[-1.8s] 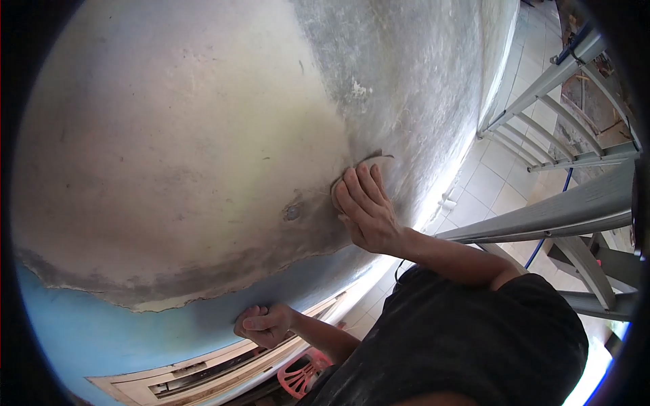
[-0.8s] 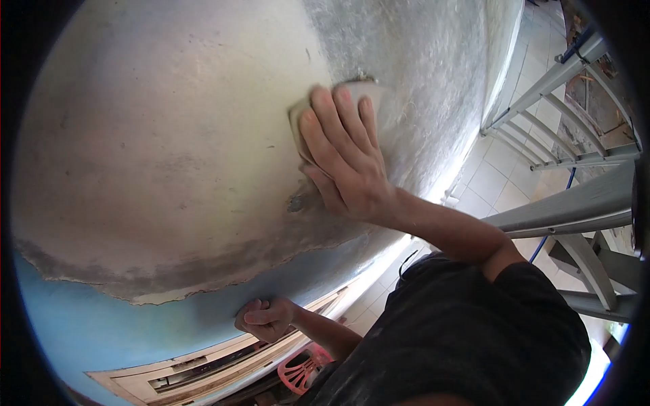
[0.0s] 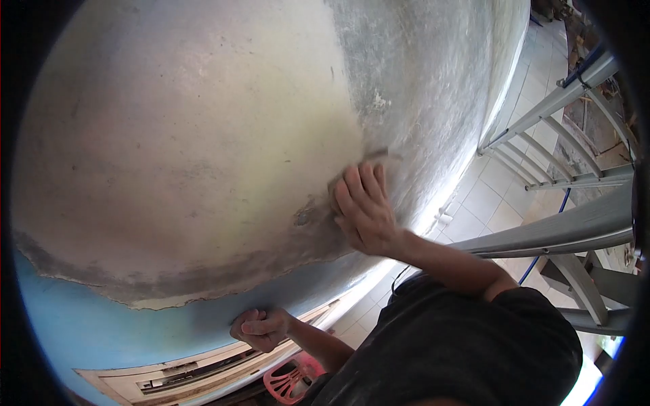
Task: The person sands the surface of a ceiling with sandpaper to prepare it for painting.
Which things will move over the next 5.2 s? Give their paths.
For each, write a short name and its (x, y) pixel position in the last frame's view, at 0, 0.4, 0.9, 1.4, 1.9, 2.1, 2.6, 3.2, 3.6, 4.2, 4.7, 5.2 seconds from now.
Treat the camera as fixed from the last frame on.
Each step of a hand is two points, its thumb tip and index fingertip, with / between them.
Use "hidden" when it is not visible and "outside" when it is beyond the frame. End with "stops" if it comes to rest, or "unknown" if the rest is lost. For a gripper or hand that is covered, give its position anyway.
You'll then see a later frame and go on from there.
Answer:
folded sandpaper sheet: (362, 181) (367, 188) (362, 177) (361, 161) (363, 132) (361, 167) (362, 190) (365, 152) (371, 173) (374, 123) (352, 169) (356, 188)
left hand: (240, 330)/(256, 315) (242, 329)/(256, 314) (240, 330)/(255, 315) (241, 331)/(254, 317) (272, 291)/(258, 291) (273, 291)/(262, 291) (271, 297)/(263, 293) stops
right hand: (330, 219)/(326, 182) (339, 223)/(338, 188) (336, 214)/(334, 174) (339, 204)/(346, 157) (334, 174)/(340, 121) (331, 206)/(339, 160) (331, 221)/(342, 176) (329, 211)/(343, 144) (337, 223)/(351, 167) (324, 187)/(350, 107) (313, 227)/(323, 160) (332, 228)/(334, 187)

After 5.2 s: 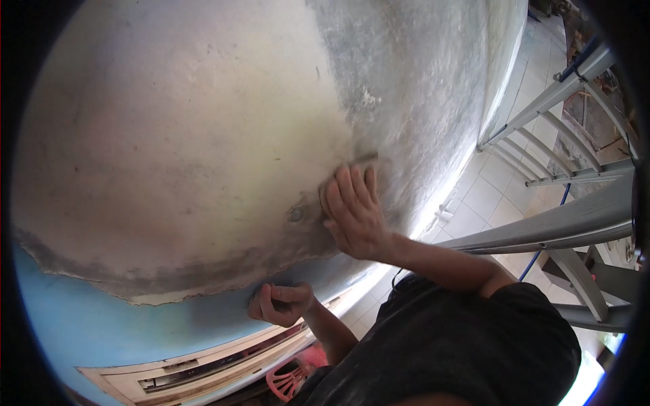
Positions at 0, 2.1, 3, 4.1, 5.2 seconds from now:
folded sandpaper sheet: (349, 185) (348, 99) (357, 90) (361, 113) (353, 124)
left hand: (268, 292)/(260, 288) (290, 310)/(260, 292) unknown
right hand: (327, 225)/(327, 185) (324, 153)/(324, 94) (337, 136)/(352, 77) (344, 153)/(354, 99) (337, 164)/(351, 111)

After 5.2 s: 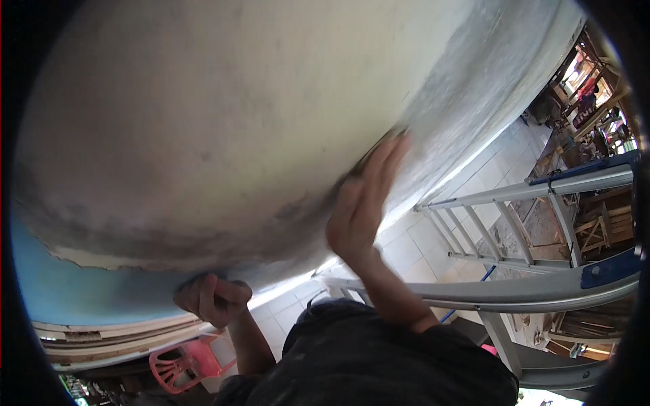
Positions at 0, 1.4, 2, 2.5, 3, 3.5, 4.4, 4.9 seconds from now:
folded sandpaper sheet: (384, 152) (348, 196) (397, 157) (357, 189) (363, 189) (393, 157) (365, 179) (351, 192)
right hand: (350, 180)/(387, 140) (300, 230)/(349, 176) (333, 193)/(390, 146) (312, 227)/(359, 178) (318, 221)/(356, 171) (338, 192)/(390, 138) (305, 225)/(358, 165) (301, 230)/(349, 173)

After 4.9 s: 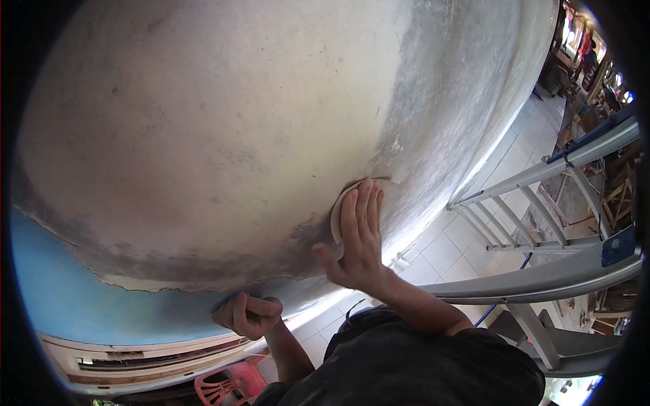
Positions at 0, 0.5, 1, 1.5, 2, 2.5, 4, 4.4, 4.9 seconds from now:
folded sandpaper sheet: (357, 205) (385, 161) (379, 165) (355, 212) (347, 190) (345, 200) (346, 180) (358, 169) (343, 203)
right hand: (317, 246)/(352, 188) (362, 192)/(375, 147) (358, 195)/(380, 151) (337, 235)/(347, 200) (322, 221)/(333, 177) (318, 237)/(322, 201) (320, 214)/(340, 165) (334, 206)/(357, 159) (318, 234)/(335, 191)

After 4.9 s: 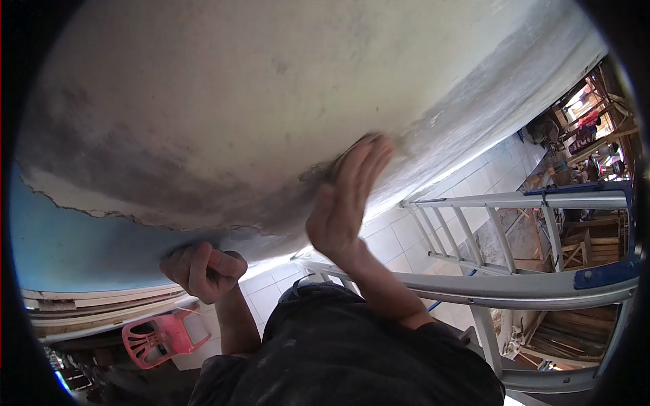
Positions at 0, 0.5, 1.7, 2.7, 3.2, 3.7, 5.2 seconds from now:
folded sandpaper sheet: (366, 157) (345, 176) (363, 162) (408, 118) (353, 175) (364, 156) (351, 156)
right hand: (323, 185)/(362, 141) (306, 197)/(339, 157) (316, 185)/(348, 141) (365, 148)/(409, 103) (313, 199)/(340, 157) (328, 185)/(354, 144) (302, 192)/(316, 155)

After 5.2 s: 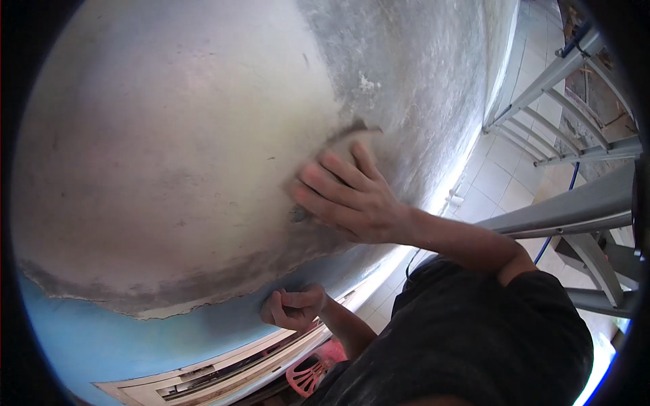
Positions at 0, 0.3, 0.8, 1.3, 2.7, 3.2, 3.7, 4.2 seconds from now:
folded sandpaper sheet: (335, 167) (356, 171) (331, 143) (336, 138) (353, 77) (339, 134) (328, 146) (293, 96)
right hand: (320, 219)/(296, 195) (337, 212)/(322, 184) (313, 200)/(298, 154) (309, 189)/(295, 141) (323, 129)/(322, 59) (301, 212)/(307, 123) (290, 225)/(279, 138) (272, 184)/(247, 123)

